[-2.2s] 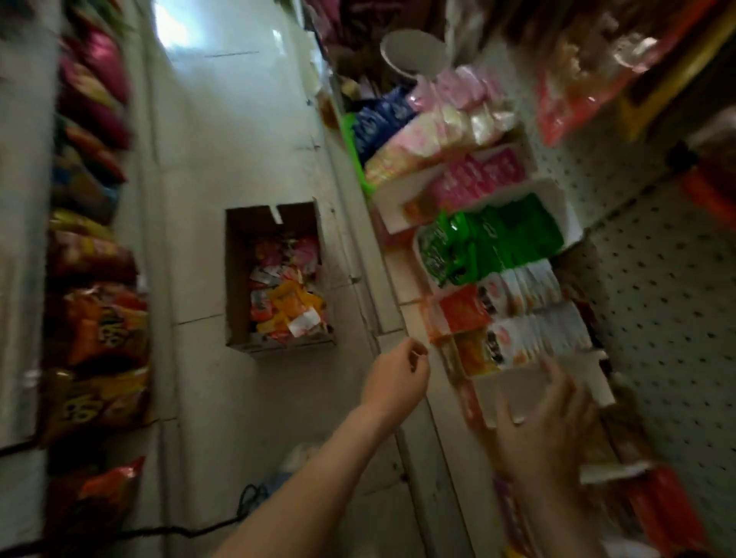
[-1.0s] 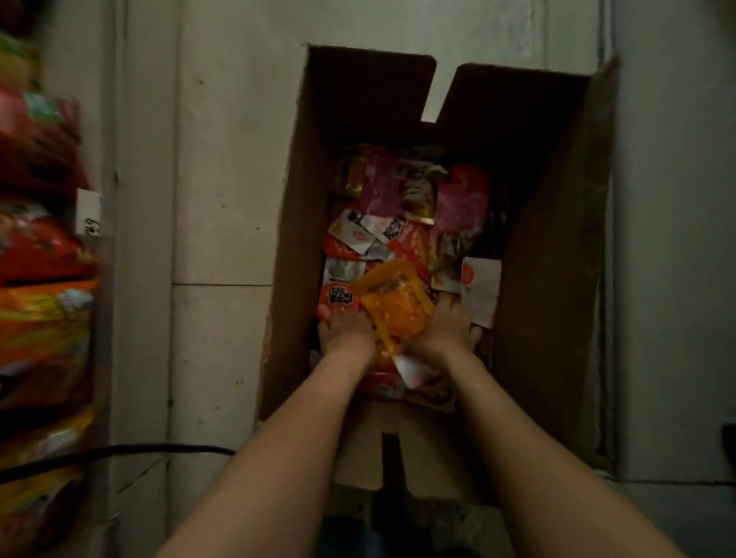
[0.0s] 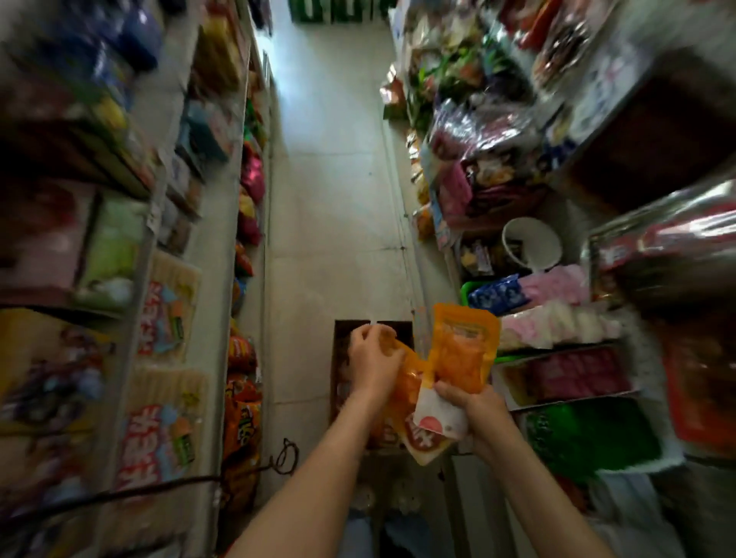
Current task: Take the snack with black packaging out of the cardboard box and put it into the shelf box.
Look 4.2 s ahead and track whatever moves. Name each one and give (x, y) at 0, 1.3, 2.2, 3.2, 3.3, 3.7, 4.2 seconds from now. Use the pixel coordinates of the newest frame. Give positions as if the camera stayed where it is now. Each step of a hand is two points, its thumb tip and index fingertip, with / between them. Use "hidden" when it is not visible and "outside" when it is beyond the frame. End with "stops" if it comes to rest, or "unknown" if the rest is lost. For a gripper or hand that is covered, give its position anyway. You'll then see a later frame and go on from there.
stack of orange potato snack packets: (443, 380) outside hidden outside outside outside hidden
left hand: (403, 348)/(397, 333) outside/(724, 496) outside unknown
right hand: (432, 385)/(445, 374) outside outside outside outside outside outside

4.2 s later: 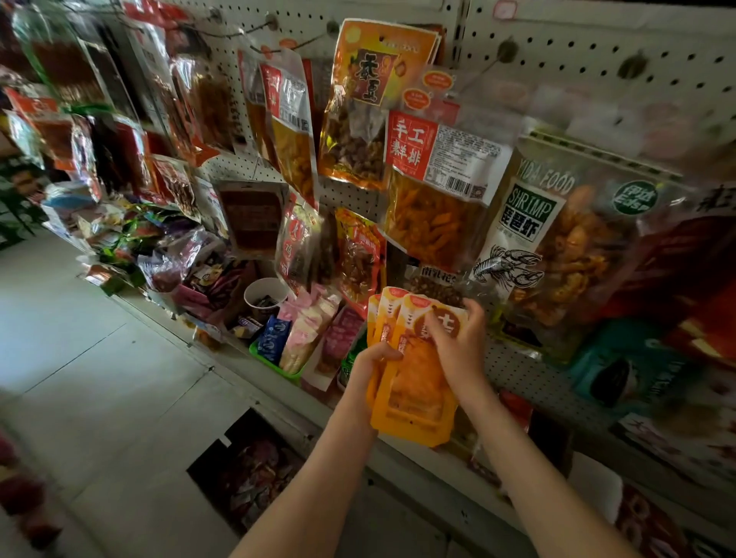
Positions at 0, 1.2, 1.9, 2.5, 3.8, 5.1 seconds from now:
stack of orange potato snack packets: (416, 368) (419, 361) (491, 428) (519, 451) (550, 463) (529, 452)
left hand: (408, 355)/(415, 336) (427, 345)/(415, 331) (516, 416)/(512, 399) (544, 468)/(554, 451) (547, 474)/(547, 480) (503, 441)/(506, 438)
right hand: (426, 310)/(456, 301) (430, 303)/(421, 300) (516, 385)/(506, 381) (568, 429)/(582, 413) (561, 441)/(565, 447) (535, 422)/(531, 403)

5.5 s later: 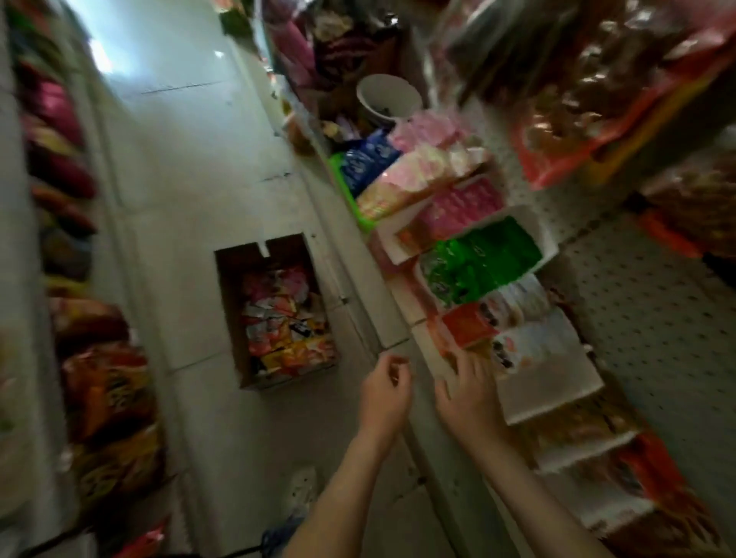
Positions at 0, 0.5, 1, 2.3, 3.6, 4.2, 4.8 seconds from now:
pair of orange potato snack packets: (293, 357) (293, 357) (289, 354) (285, 287) outside outside outside
black snack packet: (304, 330) (304, 330) (296, 333) (355, 245) outside outside outside
left hand: (406, 368)/(416, 365) (253, 337)/(260, 331) (286, 363)/(283, 347) (303, 258)/(301, 252) outside outside outside
right hand: (437, 380)/(445, 360) (298, 326)/(300, 308) (307, 343)/(307, 340) (297, 258)/(367, 235) outside outside outside

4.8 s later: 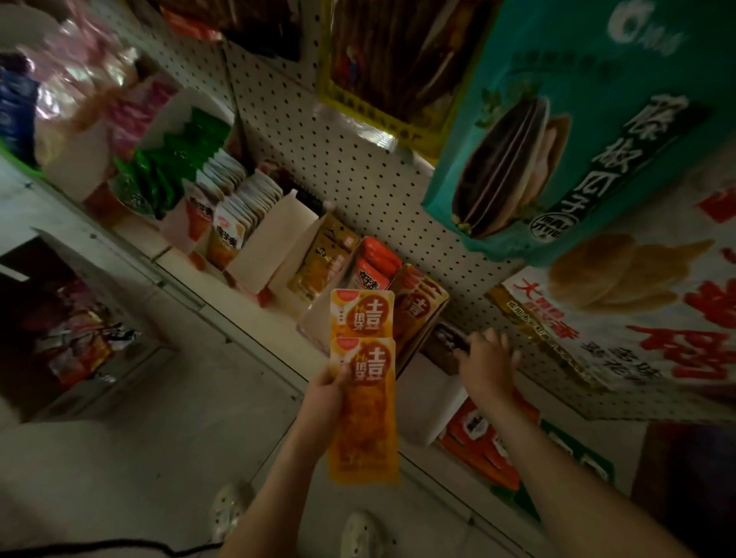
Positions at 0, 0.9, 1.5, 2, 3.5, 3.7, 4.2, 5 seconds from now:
pair of orange potato snack packets: (363, 389) (363, 339) (384, 357) (401, 323) hidden hidden hidden hidden
black snack packet: (449, 343) (463, 341) hidden hidden hidden hidden hidden hidden
orange and white potato snack packet: hidden hidden hidden hidden hidden hidden (100, 350) (72, 344)
red and white konjac snack packets: (55, 357) (55, 357) (55, 357) (55, 357) (55, 357) (55, 357) (65, 354) (42, 331)
left hand: (351, 364)/(363, 365) (329, 338)/(341, 331) (373, 384)/(379, 347) (382, 348)/(374, 326) outside outside (72, 349)/(48, 367) (31, 349)/(23, 330)
right hand: (459, 346)/(468, 341) (399, 316)/(401, 305) (390, 346)/(390, 310) (429, 294)/(433, 284) outside/(17, 285) (21, 325)/(37, 285) (79, 354)/(94, 340) (46, 335)/(52, 334)

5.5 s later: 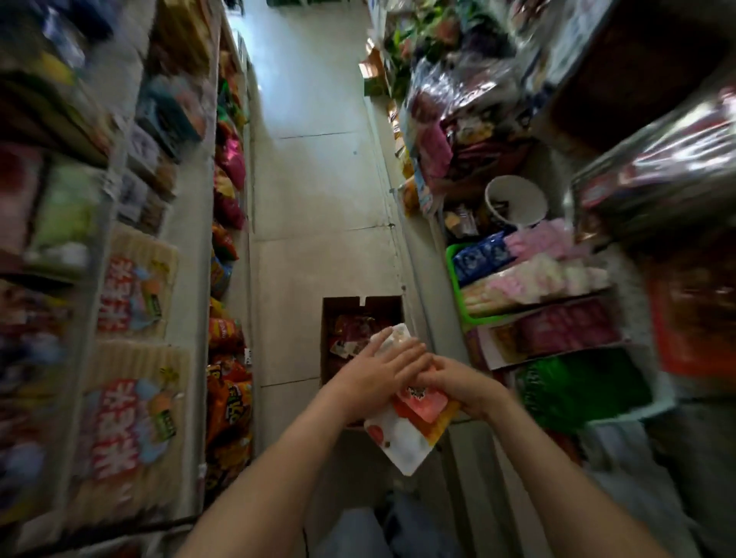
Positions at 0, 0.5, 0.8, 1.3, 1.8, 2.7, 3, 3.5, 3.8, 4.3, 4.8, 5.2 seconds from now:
orange and white potato snack packet: (412, 431) outside outside hidden hidden hidden hidden hidden outside outside outside outside
red and white konjac snack packets: (412, 380) outside outside outside outside outside outside outside outside outside outside outside
left hand: (394, 391)/(421, 353) outside/(636, 522) outside unknown
right hand: (403, 382)/(398, 370) outside/(599, 541) outside unknown

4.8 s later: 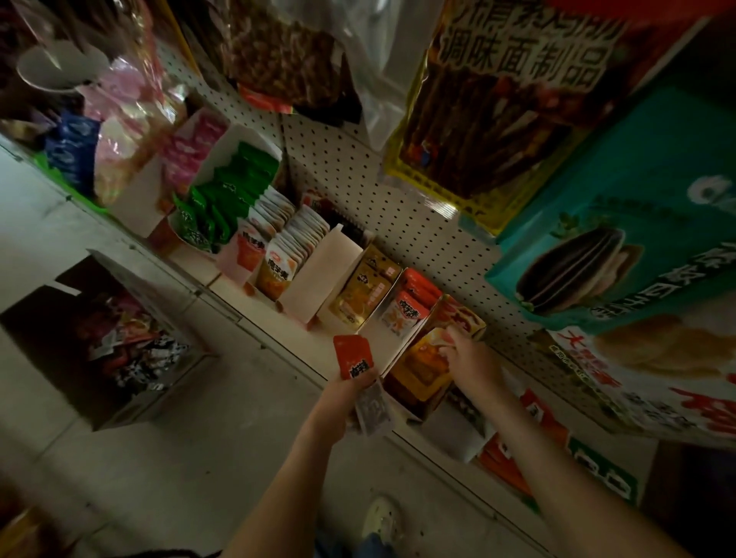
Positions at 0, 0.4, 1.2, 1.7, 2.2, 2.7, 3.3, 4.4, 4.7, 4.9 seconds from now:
black snack packet: (466, 408) (466, 408) (466, 408) (466, 408) (466, 408) (466, 408) (466, 408) (466, 408) (428, 431) (436, 428)
red and white konjac snack packets: (363, 383) (363, 387) (388, 389) (363, 382) (356, 380) (355, 405) (393, 333) (392, 323) stops
left hand: (379, 372)/(375, 373) (379, 377)/(375, 372) (348, 347)/(398, 363) (368, 368)/(377, 374) (326, 369)/(347, 377) (372, 405)/(369, 393) (361, 337)/(345, 330) (373, 368)/(379, 366) (371, 386)/(375, 390) (390, 415)/(392, 422)
right hand: (443, 345)/(436, 338) (432, 359)/(429, 362) (364, 369)/(371, 343) (341, 362)/(369, 323) (373, 336)/(362, 342) (358, 391)/(358, 357) (400, 329)/(410, 315) (414, 342)/(426, 316) (444, 383)/(448, 370) (451, 398)/(457, 383)

